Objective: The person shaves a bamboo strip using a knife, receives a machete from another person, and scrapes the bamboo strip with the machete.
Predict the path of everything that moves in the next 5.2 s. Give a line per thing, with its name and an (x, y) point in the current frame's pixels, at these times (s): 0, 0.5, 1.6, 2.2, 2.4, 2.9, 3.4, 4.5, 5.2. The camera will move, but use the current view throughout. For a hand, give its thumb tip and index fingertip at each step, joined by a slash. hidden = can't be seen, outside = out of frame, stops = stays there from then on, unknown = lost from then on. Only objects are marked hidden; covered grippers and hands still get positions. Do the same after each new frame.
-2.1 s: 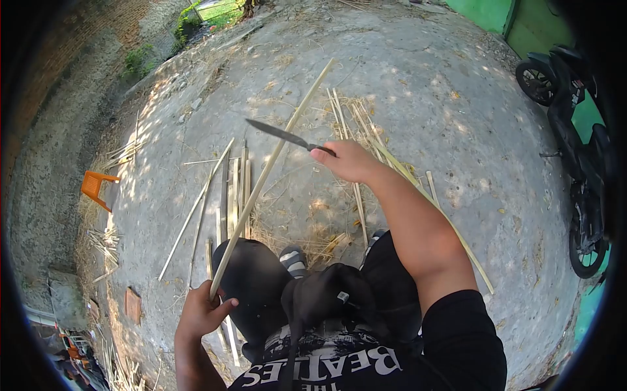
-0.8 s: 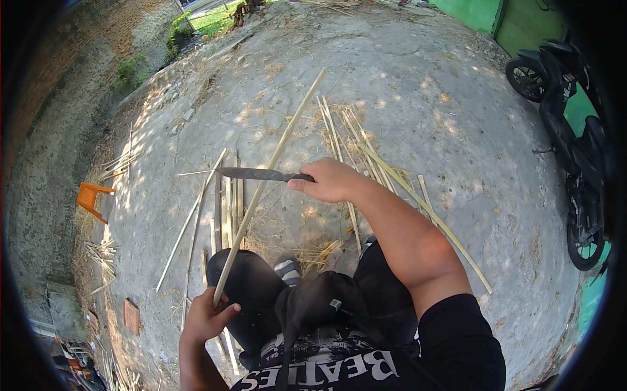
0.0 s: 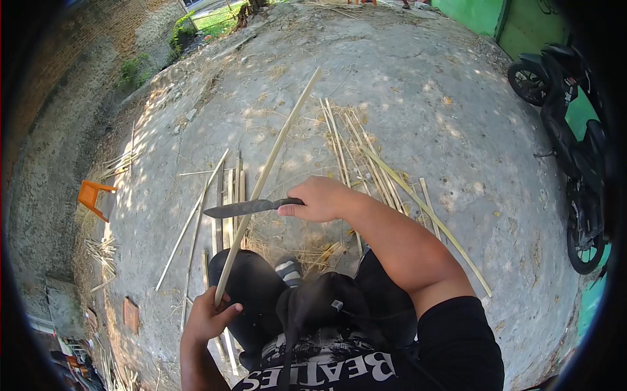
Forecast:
long pale bamboo strip: (263, 180) (250, 180) (241, 186) (243, 161) (223, 151) (220, 158) (225, 162) (227, 157) (224, 170)
small black-handled knife: (254, 206) (267, 172) (355, 98) (449, 274) (446, 297) (449, 304) (449, 304) (449, 304) hidden
left hand: (240, 306)/(226, 303) (234, 312)/(221, 307) (230, 308)/(218, 307) (225, 292)/(214, 290) (214, 288)/(202, 287) (211, 293)/(201, 292) (216, 285)/(213, 288) (228, 289)/(221, 288) (233, 277)/(227, 277)
right hand: (284, 202)/(305, 199) (291, 186)/(313, 188) (375, 122)/(383, 146) (452, 298)/(459, 287) (451, 307)/(457, 297) (509, 195)/(509, 193) (571, 60)/(574, 63) unknown

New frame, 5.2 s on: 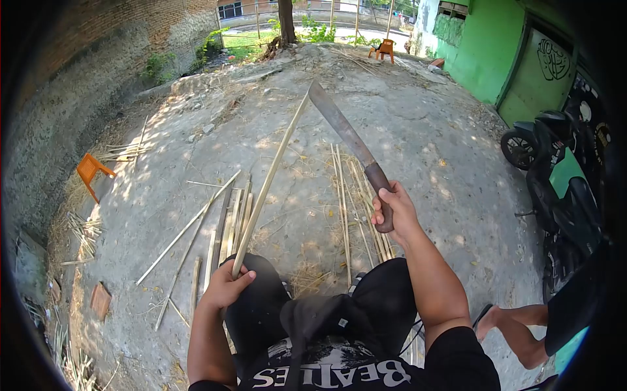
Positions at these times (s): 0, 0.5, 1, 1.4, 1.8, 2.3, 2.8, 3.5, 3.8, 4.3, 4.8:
long pale bamboo strip: (267, 182) (277, 154) (295, 176) (293, 178) (291, 181) (285, 181) (287, 183) (298, 188) (304, 184) (294, 187) (295, 182)
machete with brown wooden handle: (356, 145) (311, 121) (280, 205) (279, 188) (278, 207) (266, 230) (259, 237) (286, 195) (270, 230) stops
left hand: (254, 274)/(246, 275) (258, 266)/(247, 265) (276, 273)/(260, 270) stops
right hand: (381, 188)/(382, 187) (354, 178)/(343, 178) (328, 228)/(335, 220) (327, 216)/(330, 208) (327, 229)/(327, 223) (316, 242)/(315, 233) (313, 247)/(311, 239) (331, 221)/(329, 216) (325, 239)/(320, 234) stops

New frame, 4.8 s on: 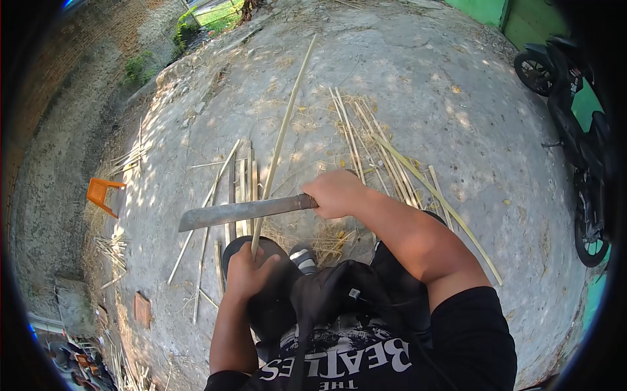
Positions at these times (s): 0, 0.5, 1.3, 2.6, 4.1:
long pale bamboo strip: (279, 145) (278, 145) (290, 146) (288, 157) (287, 151)
machete with brown wooden handle: (260, 208) (268, 168) (271, 186) (275, 219) (278, 210)
left hand: (277, 259)/(258, 255) (279, 259)/(259, 256) (278, 262)/(260, 258) (257, 259)/(255, 267) (256, 261)/(254, 270)
right hand: (322, 205)/(318, 200) (331, 186)/(327, 181) (337, 186)/(334, 182) (339, 205)/(333, 201) (342, 194)/(339, 189)

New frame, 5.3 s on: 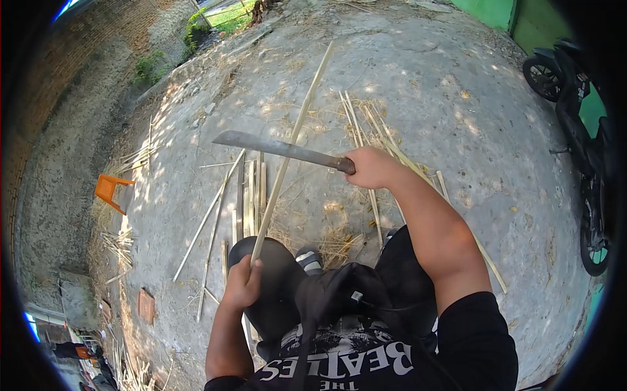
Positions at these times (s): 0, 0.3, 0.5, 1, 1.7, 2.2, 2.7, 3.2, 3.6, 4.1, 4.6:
long pale bamboo strip: (289, 152) (296, 151) (285, 151) (280, 148) (293, 149) (294, 163) (284, 172) (265, 176) (273, 169) (273, 185) (279, 182)
machete with brown wooden handle: (292, 152) (287, 191) (297, 142) (299, 140) (285, 185) (275, 202) (276, 214) (282, 159) (268, 217) (291, 157) (276, 229)
left hand: (259, 261)/(256, 271) (261, 264)/(257, 272) (257, 261)/(256, 270) (258, 261)/(256, 271) (261, 260)/(259, 268) (257, 278)/(253, 285) (251, 290)/(249, 299) (243, 296)/(245, 306) (251, 289)/(252, 299) (243, 304)/(246, 316) (247, 299)/(249, 310)
right hand: (347, 180)/(352, 174) (348, 187)/(349, 181) (354, 173)/(355, 169) (356, 173)/(358, 168) (353, 189)/(350, 183) (341, 198)/(338, 193) (341, 206)/(335, 202) (342, 184)/(342, 178) (334, 217)/(331, 211) (345, 190)/(345, 186) (338, 214)/(330, 208)

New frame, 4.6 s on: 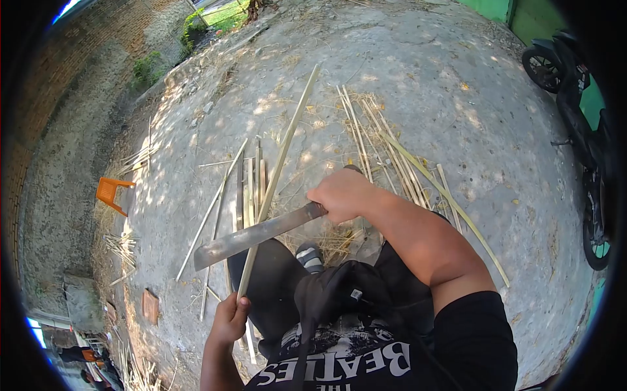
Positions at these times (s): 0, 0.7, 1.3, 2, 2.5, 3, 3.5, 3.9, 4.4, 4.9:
long pale bamboo strip: (274, 179) (271, 191) (265, 194) (250, 212) (257, 217) (270, 226) (236, 213) (109, 163) (144, 128) (149, 145)
machete with brown wooden handle: (272, 227) (284, 164) (290, 157) (309, 128) (278, 193) (284, 201) (369, 110) (330, 89) (289, 89) (276, 105)
left hand: (245, 298)/(248, 309) (235, 311)/(234, 320) (222, 319)/(223, 329) (207, 341)/(207, 351) (205, 337)/(207, 350) (214, 335)/(215, 346) (201, 340)/(204, 351) (150, 254)/(170, 255) (150, 146)/(186, 134) (192, 167)/(166, 157)
right hand: (334, 210)/(326, 205) (349, 176)/(347, 172) (356, 172)/(353, 166) (363, 161)/(362, 157) (349, 188)/(344, 184) (351, 194)/(346, 189) (382, 155)/(388, 156) (341, 149)/(351, 149) (308, 176)/(315, 170) (315, 182)/(323, 173)

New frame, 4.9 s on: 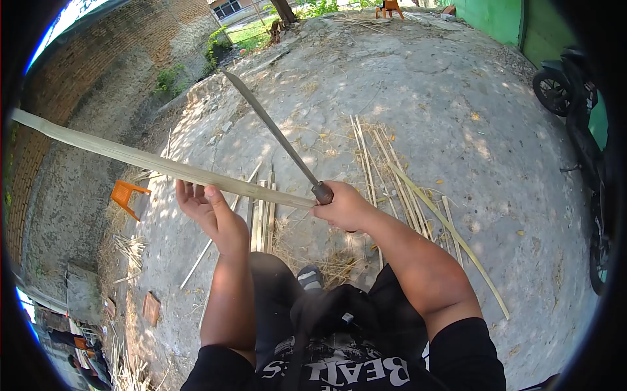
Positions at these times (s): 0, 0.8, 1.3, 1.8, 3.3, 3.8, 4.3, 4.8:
long pale bamboo strip: (167, 166) (273, 244) (259, 229) (281, 226) (269, 214) (270, 210) (277, 201) (285, 200)
machete with brown wooden handle: (281, 139) (288, 170) (277, 251) (272, 244) (263, 237) (256, 239) (260, 248) (265, 249)
left hand: (202, 190)/(181, 178) (223, 305)/(213, 308) (241, 308)/(241, 316) (249, 305)/(252, 312) (251, 288)/(256, 296) (252, 288)/(256, 296) (257, 281)/(264, 289) (259, 281)/(264, 290)
right hand: (312, 211)/(320, 203) (347, 196)/(349, 186) (331, 246)/(328, 241) (329, 243)/(329, 237) (322, 237)/(317, 233) (316, 245)/(312, 240) (320, 240)/(318, 235) (325, 239)/(320, 234)

